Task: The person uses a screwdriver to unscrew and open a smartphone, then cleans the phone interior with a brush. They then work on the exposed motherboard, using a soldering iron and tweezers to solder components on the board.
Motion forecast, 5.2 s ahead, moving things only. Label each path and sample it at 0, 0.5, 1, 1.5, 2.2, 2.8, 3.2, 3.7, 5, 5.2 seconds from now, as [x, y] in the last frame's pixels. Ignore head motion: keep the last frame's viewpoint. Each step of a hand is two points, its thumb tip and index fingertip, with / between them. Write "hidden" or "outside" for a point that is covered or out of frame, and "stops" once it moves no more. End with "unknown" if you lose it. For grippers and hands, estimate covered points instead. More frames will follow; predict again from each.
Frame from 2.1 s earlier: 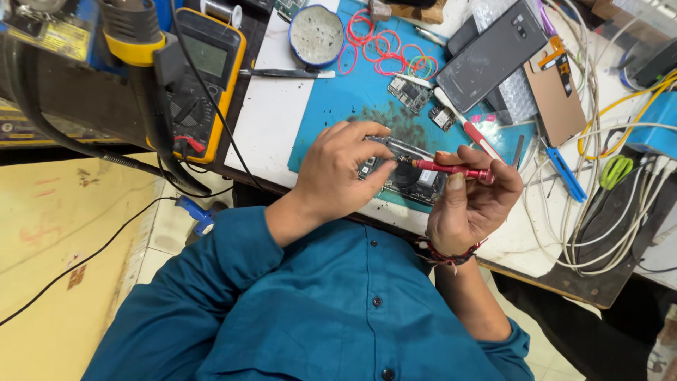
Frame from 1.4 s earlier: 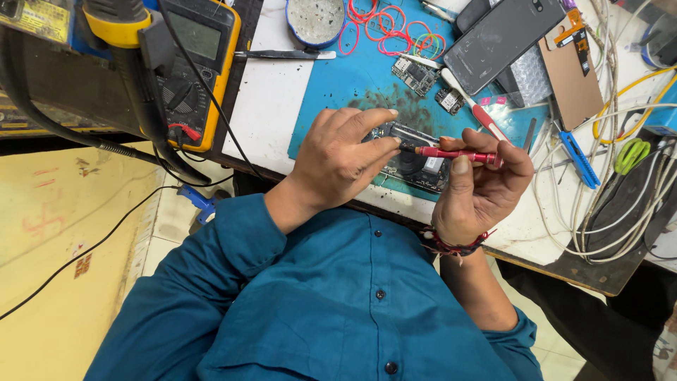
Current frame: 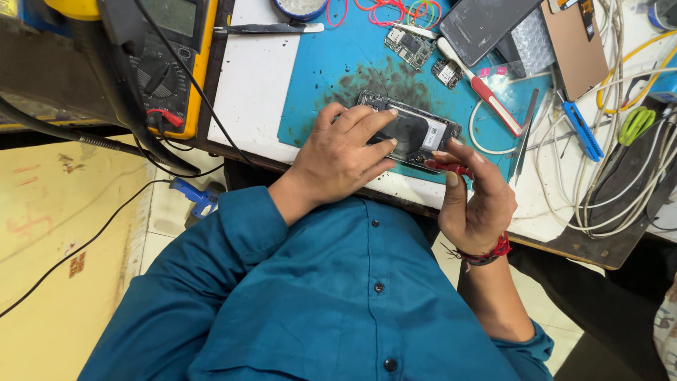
red precision screwdriver: [446, 166] [449, 167] hidden hidden [442, 131] outside [389, 8] [427, 81] [414, 116] [414, 114]
left hand: [389, 169]/[390, 142] [390, 165]/[391, 143] [385, 163]/[389, 147] [385, 163]/[388, 147] [384, 157]/[386, 137] [365, 110]/[364, 99] [359, 103]/[354, 93] [368, 112]/[361, 83] [365, 119]/[367, 107] [365, 118]/[367, 106]
right hand: [453, 170]/[471, 149] [431, 166]/[454, 156] [431, 169]/[461, 180] [428, 169]/[455, 174] [424, 138]/[436, 131] outside outside [445, 73]/[471, 42] [417, 123]/[447, 100] [418, 120]/[445, 98]

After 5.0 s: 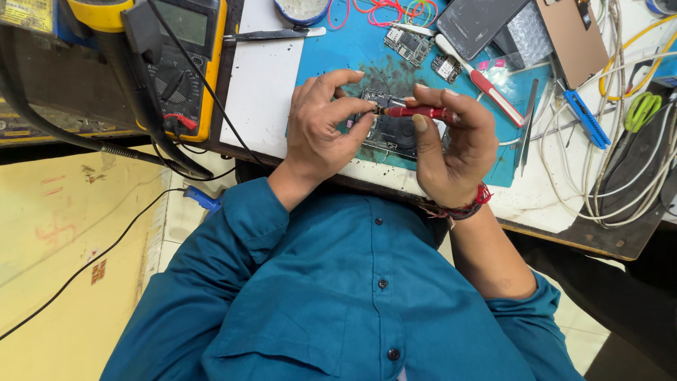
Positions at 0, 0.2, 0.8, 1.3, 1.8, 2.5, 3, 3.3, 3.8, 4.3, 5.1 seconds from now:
red precision screwdriver: [417, 112] [417, 111] [414, 110] [406, 113] hidden hidden [346, 29] [331, 31] [414, 86] [439, 101] [446, 101]
left hand: [370, 119]/[371, 107] [370, 118]/[371, 106] [396, 157]/[378, 62] [395, 158]/[379, 63] [397, 152]/[371, 61] [384, 155]/[369, 90] [344, 139]/[324, 139] [312, 113]/[299, 101] [359, 100]/[356, 88] [383, 109]/[380, 100] [387, 119]/[383, 99]
right hand: [420, 120]/[448, 95] [421, 117]/[446, 93] [417, 112]/[423, 85] [402, 117]/[401, 96] [401, 123]/[431, 117] [391, 120]/[423, 121] [326, 31]/outside [314, 28]/[318, 3] [421, 92]/[438, 68] [437, 106]/[461, 81] [446, 105]/[485, 70]

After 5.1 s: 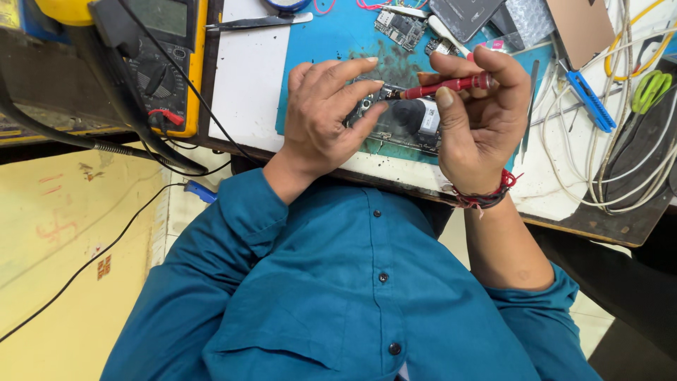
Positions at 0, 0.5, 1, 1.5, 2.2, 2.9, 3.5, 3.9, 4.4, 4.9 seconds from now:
red precision screwdriver: [440, 88] [439, 90] [439, 91] [423, 100] [394, 67] [380, 70] [379, 61] [378, 54] [377, 45] outside
black tweezers with silver end: [260, 22] [260, 22] [260, 22] [260, 22] [260, 22] [260, 22] [260, 22] [260, 22] [260, 22] [271, 37]
left hand: [381, 108]/[376, 87] [381, 108]/[377, 98] [379, 105]/[377, 94] [380, 106]/[378, 94] [380, 151]/[344, 50] [382, 152]/[345, 51] [380, 149]/[345, 54] [379, 150]/[347, 57] [325, 84]/[297, 36] [285, 67]/[263, 32]
right hand: [441, 92]/[480, 53] [442, 93]/[481, 57] [439, 97]/[478, 64] [418, 103]/[445, 76] [393, 71]/[395, 39] [379, 73]/[415, 59] [374, 77]/[398, 75] [372, 76]/[393, 72] [365, 52]/[371, 38] outside

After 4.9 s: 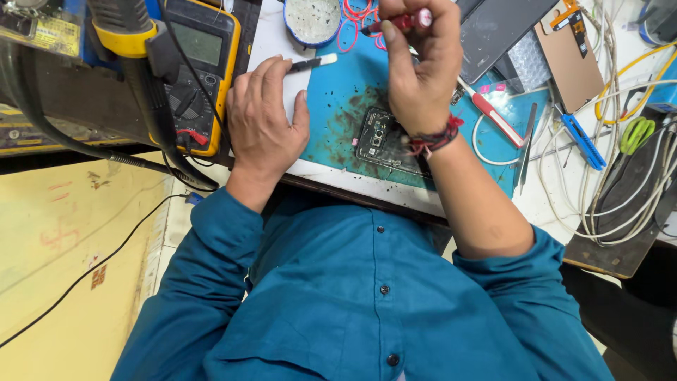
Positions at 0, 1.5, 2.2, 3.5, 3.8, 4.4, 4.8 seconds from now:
red precision screwdriver: [398, 23] [426, 118] [399, 148] hidden [401, 138] [401, 111] [379, 81]
black tweezers with silver end: [294, 67] [291, 67] [291, 67] [291, 67] [291, 67] [241, 37] [265, 56]
left hand: [303, 93]/[286, 61] [375, 123]/[375, 116] [382, 174]/[374, 88] [374, 172]/[374, 91] [358, 141]/[357, 92] [244, 58]/[235, 30] [257, 86]/[254, 65]
right hand: [381, 8]/outside [423, 121]/[452, 97] [397, 149]/[405, 128] [385, 162]/[395, 156] [383, 143]/[390, 130] [395, 114]/[412, 93] [379, 80]/[394, 60]

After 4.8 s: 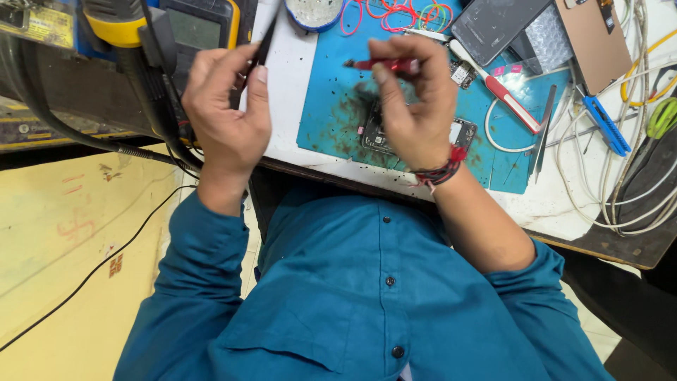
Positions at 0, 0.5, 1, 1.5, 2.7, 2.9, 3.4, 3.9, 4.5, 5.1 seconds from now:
red precision screwdriver: [384, 66] [452, 87] [477, 71] [376, 50] [473, 113] [470, 114] [475, 122] [479, 149] [471, 149] [465, 153]
black tweezers with silver end: [266, 42] [294, 79] stops
left hand: [258, 74]/[254, 53] [301, 83]/[286, 41] unknown
right hand: [385, 65]/[400, 42] [451, 83]/[476, 57] [470, 69]/[492, 52] [372, 49]/[382, 28] [473, 121]/[500, 106] [469, 122]/[496, 106] [461, 127]/[520, 86] [474, 150]/[502, 125] [461, 150]/[481, 131] [462, 161]/[492, 165]

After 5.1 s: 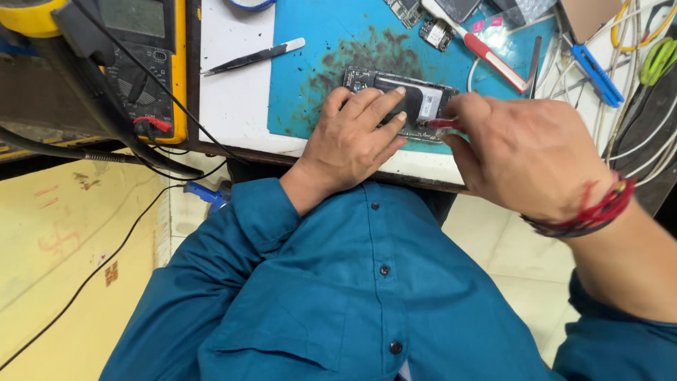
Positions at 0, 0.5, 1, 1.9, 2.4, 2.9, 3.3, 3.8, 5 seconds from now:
red precision screwdriver: [444, 124] [440, 124] [443, 123] [643, 85] stops
long dark metal tweezers: [533, 74] [533, 74] [533, 74] [533, 74] [497, 111] [447, 126] [448, 125] [447, 117] [446, 123]
left hand: [401, 141]/[399, 116] [399, 142]/[398, 115] [397, 142]/[396, 117] [393, 140]/[407, 85] [401, 130]/[393, 63] [410, 129]/[403, 61] stops
right hand: [445, 133]/[476, 134] [438, 137]/[469, 134] [432, 132]/[454, 129] [555, 108]/[573, 93] [488, 118]/[492, 101] [438, 149]/[438, 123] [437, 147]/[437, 123] stops

